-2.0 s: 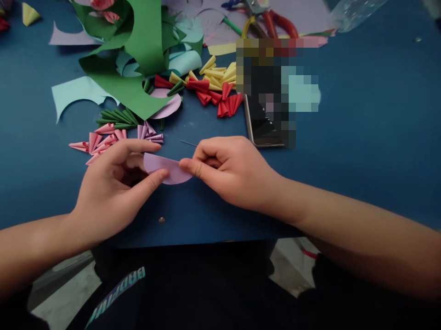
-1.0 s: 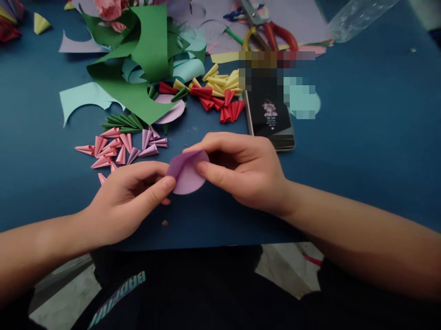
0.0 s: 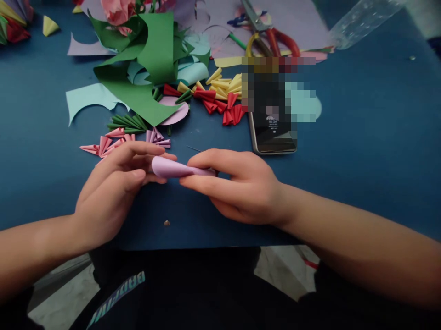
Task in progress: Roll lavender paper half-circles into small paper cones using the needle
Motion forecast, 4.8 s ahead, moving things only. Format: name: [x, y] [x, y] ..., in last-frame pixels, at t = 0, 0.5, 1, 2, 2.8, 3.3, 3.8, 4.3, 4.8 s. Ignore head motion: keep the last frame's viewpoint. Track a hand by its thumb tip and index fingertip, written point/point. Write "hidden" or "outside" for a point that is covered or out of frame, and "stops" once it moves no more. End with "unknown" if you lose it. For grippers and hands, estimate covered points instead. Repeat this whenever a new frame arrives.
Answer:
lavender paper circle: [181, 169] [183, 168] [183, 163] [179, 157] [181, 180] [180, 184] [179, 186] [177, 180] [175, 179]
left hand: [161, 171]/[165, 155] [167, 177]/[162, 176] [175, 179]/[163, 153] [172, 177]/[163, 169] [176, 187]/[178, 182] [179, 191]/[179, 190] [184, 191]/[189, 178] [180, 186]/[179, 170] [177, 180]/[172, 167]
right hand: [199, 184]/[183, 188] [186, 192]/[210, 173] [186, 178]/[194, 150] [187, 176]/[213, 143] [184, 181]/[185, 175] [177, 186]/[189, 170] [181, 185]/[192, 165] [181, 184]/[196, 163] [182, 186]/[198, 167]

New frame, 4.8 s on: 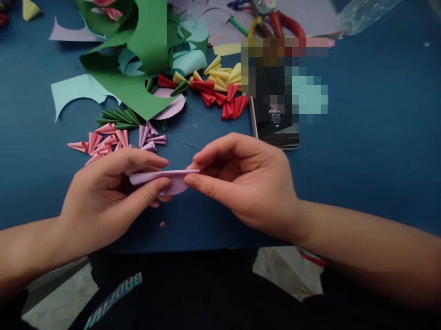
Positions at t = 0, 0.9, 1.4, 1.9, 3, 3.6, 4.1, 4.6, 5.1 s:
lavender paper circle: [168, 179] [168, 175] [169, 183] [177, 173] [175, 179] [176, 178] [176, 178] [176, 178] [175, 190]
left hand: [171, 180]/[166, 165] [169, 175]/[162, 161] [169, 180]/[167, 151] [166, 171]/[161, 156] [165, 182]/[170, 170] [170, 189]/[178, 184] [172, 190]/[180, 189] [171, 190]/[177, 185] [171, 187]/[175, 179]
right hand: [174, 188]/[193, 165] [177, 187]/[195, 162] [169, 196]/[175, 179] [175, 184]/[187, 186] [186, 182]/[190, 189] [190, 185]/[189, 192] [183, 209]/[187, 190] [186, 186]/[188, 185] [175, 205]/[177, 186]

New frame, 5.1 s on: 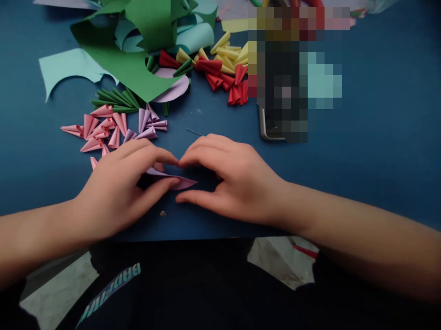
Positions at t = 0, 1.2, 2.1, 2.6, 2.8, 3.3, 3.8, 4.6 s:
lavender paper circle: [176, 179] [170, 176] [174, 178] [173, 177] [172, 179] [172, 165] [160, 169] [168, 156]
left hand: [171, 175]/[176, 167] [169, 180]/[171, 138] [165, 169]/[170, 161] [165, 170]/[170, 160] [157, 172]/[174, 159] [168, 180]/[174, 161] [167, 169]/[151, 170] [157, 158]/[157, 151]
right hand: [176, 194]/[178, 174] [186, 175]/[185, 180] [184, 181]/[176, 169] [176, 183]/[163, 152] [173, 201]/[178, 165] [186, 162]/[181, 171] [178, 179]/[163, 159] [187, 168]/[174, 164]

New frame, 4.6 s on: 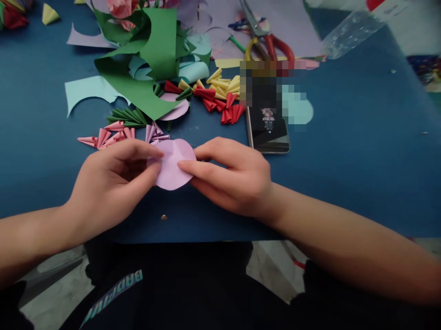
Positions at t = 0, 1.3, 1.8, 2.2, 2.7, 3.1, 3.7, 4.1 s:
lavender paper circle: [172, 164] [171, 171] [175, 161] [174, 170] [175, 173] [174, 171] [177, 172] [179, 172]
left hand: [163, 166]/[163, 160] [161, 167]/[164, 141] [163, 161]/[166, 151] [168, 181]/[176, 158] [167, 166]/[168, 151] [166, 162]/[164, 149] [170, 167]/[160, 155] [176, 172]/[162, 155]
right hand: [188, 174]/[177, 171] [180, 175]/[203, 158] [200, 176]/[183, 182] [183, 175]/[187, 164] [180, 173]/[185, 149] [179, 174]/[191, 158] [208, 175]/[182, 175] [192, 184]/[183, 182]

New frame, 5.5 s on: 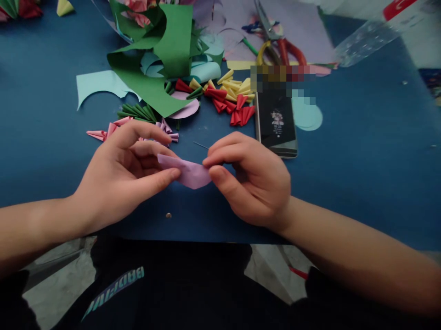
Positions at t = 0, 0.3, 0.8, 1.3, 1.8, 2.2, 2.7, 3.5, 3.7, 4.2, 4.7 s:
lavender paper circle: [187, 171] [192, 163] [194, 170] [195, 184] [201, 195] [203, 207] [201, 207] [196, 191] [198, 173] [194, 172] [193, 178]
left hand: [185, 173]/[172, 148] [184, 167]/[173, 164] [193, 159]/[172, 166] [188, 179]/[179, 184] [193, 187]/[184, 191] [191, 194]/[188, 202] [184, 197]/[182, 206] [188, 189]/[185, 179] [186, 184]/[190, 182] [180, 177]/[182, 164] [189, 186]/[188, 188]
right hand: [204, 174]/[203, 171] [204, 173]/[211, 153] [189, 196]/[191, 157] [217, 189]/[195, 172] [202, 187]/[193, 185] [194, 204]/[195, 198] [196, 196]/[193, 199] [192, 215]/[187, 192] [198, 179]/[197, 181] [192, 178]/[201, 160] [198, 181]/[202, 162]

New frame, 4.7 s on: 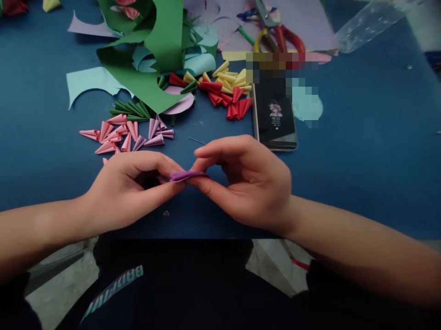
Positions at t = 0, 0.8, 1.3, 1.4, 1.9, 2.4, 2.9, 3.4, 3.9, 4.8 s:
lavender paper circle: [187, 175] [192, 171] [190, 172] [187, 168] [183, 160] [181, 171] [185, 168] [184, 166] [182, 169] [179, 168]
left hand: [184, 184]/[183, 186] [184, 182]/[175, 190] [180, 179]/[172, 191] [182, 177]/[171, 189] [182, 170]/[172, 187] [180, 172]/[173, 203] [179, 182]/[186, 162] [170, 181]/[189, 169] [168, 176]/[187, 172] [177, 172]/[172, 153]
right hand: [192, 178]/[195, 158] [190, 184]/[190, 151] [188, 182]/[190, 146] [194, 170]/[200, 138] [186, 190]/[192, 178] [186, 193]/[187, 182] [189, 182]/[192, 179] [186, 186]/[187, 172] [187, 185]/[188, 175] [186, 173]/[190, 170]

